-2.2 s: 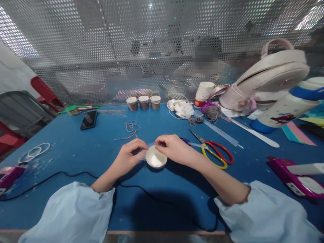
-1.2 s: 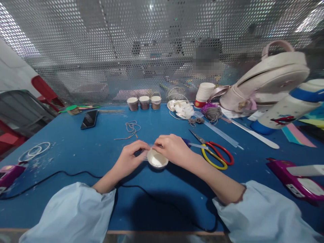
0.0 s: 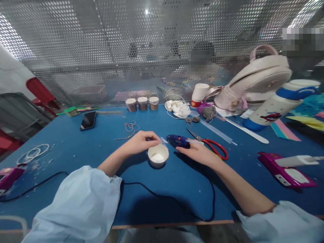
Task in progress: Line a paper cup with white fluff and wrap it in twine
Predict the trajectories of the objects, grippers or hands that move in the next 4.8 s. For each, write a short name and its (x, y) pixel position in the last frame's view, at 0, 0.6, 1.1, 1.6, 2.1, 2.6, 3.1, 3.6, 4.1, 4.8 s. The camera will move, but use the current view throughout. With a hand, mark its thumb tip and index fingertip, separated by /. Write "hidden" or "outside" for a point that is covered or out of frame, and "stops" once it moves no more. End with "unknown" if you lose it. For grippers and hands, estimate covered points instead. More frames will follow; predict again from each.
blue hot glue gun: (179, 142) (182, 156) (170, 158) (168, 158) (167, 159) (167, 160) (167, 160) (175, 161) (188, 138) (186, 140)
sheer ribbon strip: (162, 140) (161, 137) (162, 137) (162, 137) (161, 138) (161, 138) (161, 138) (161, 139) (157, 144) (155, 145)
left hand: (160, 142)/(161, 145) (160, 141)/(160, 144) (159, 141)/(159, 143) (160, 141)/(158, 144) (159, 141)/(158, 144) (159, 142)/(159, 144) (159, 143)/(159, 145) (160, 143)/(159, 145) (153, 147)/(153, 148) (148, 151)/(150, 151)
right hand: (177, 147)/(179, 150) (180, 162)/(185, 165) (170, 163)/(172, 163) (168, 162)/(171, 162) (169, 163)/(171, 163) (169, 164)/(170, 163) (170, 161)/(171, 164) (174, 165)/(175, 166) (183, 140)/(186, 151) (198, 158)/(200, 160)

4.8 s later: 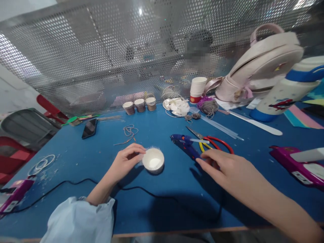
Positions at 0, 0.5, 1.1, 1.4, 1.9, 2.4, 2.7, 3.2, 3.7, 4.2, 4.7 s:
white paper cup: (153, 161) (153, 163) (153, 162) (154, 163) (155, 164) (155, 164) (156, 164) (156, 164) (158, 168) (157, 169) (155, 169)
left hand: (144, 155)/(146, 155) (142, 158)/(146, 159) (142, 156)/(146, 157) (143, 157)/(147, 158) (143, 157)/(147, 158) (143, 156)/(147, 158) (144, 156)/(148, 158) (145, 156)/(148, 159) (151, 156)/(149, 157) (149, 154)/(148, 153) (148, 156)/(149, 151)
right hand: (197, 158)/(200, 160) (156, 151)/(150, 150) (156, 151)/(153, 153) (154, 151)/(152, 152) (153, 153)/(153, 152) (150, 152)/(153, 153) (153, 153)/(154, 153) (156, 151)/(156, 154) (156, 152)/(156, 152) (155, 153)/(156, 156) (159, 158)/(156, 158)

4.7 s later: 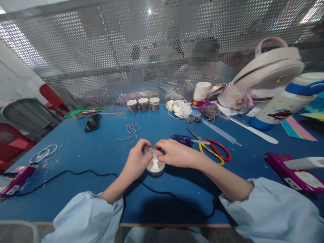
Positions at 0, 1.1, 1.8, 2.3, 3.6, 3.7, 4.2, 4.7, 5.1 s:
blue hot glue gun: (183, 140) (183, 140) (183, 140) (183, 140) (185, 171) (179, 175) (166, 179) stops
sheer ribbon strip: (152, 151) (153, 149) (155, 149) (155, 152) (157, 148) stops
left hand: (150, 153)/(151, 148) (148, 153)/(151, 154) (154, 150)/(153, 153) (154, 150)/(153, 153) (157, 146)/(155, 150) stops
right hand: (160, 156)/(157, 155) (162, 161)/(160, 161) (159, 171)/(162, 171) (186, 162)/(184, 160) (183, 176)/(181, 174) (181, 176)/(180, 177) (178, 171)/(175, 177) stops

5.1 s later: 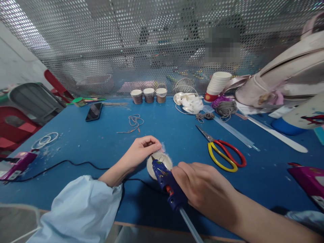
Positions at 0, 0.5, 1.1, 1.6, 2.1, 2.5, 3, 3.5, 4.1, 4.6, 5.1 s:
blue hot glue gun: (169, 184) (168, 183) (168, 184) (171, 185) (203, 161) (193, 148) stops
sheer ribbon strip: (163, 147) (163, 147) (162, 147) (162, 147) (158, 147) (156, 152) (155, 152) (154, 153) (152, 155) stops
left hand: (163, 145)/(161, 148) (163, 145)/(160, 148) (163, 145)/(161, 149) (162, 145)/(160, 149) (157, 146)/(156, 148) (151, 155)/(151, 156) (148, 160)/(150, 162) stops
right hand: (185, 176)/(180, 185) (187, 177)/(181, 184) (182, 175)/(179, 184) (184, 179)/(183, 188) (192, 164)/(196, 168) (190, 152)/(191, 155) (197, 160)/(196, 155) (183, 161)/(179, 163) (157, 157)/(152, 156) (159, 157)/(157, 158) (153, 154)/(156, 156)

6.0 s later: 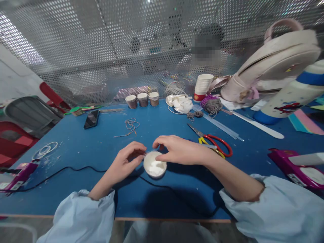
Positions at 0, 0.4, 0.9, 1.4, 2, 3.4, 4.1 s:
left hand: (143, 154)/(146, 153) (148, 169)/(146, 158) (144, 160)/(146, 150) (147, 161)/(150, 155) (149, 155)/(151, 154) (154, 164)/(154, 160) (154, 166)/(159, 168)
right hand: (157, 158)/(154, 151) (157, 157)/(151, 150) (157, 160)/(152, 152) (158, 156)/(154, 158) (160, 157)/(156, 161) (161, 157)/(158, 157) (199, 159)/(205, 165)

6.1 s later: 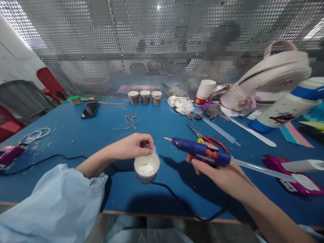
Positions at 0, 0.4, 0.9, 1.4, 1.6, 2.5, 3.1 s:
blue hot glue gun: (201, 151) (181, 178) (167, 182) (158, 182) (156, 182) (151, 182) (149, 187)
right hand: (192, 158)/(190, 159) (184, 185)/(174, 179) (180, 184)/(171, 185) (165, 175)/(167, 183) (170, 174)/(166, 183) (169, 175)/(164, 186) (170, 182)/(163, 192)

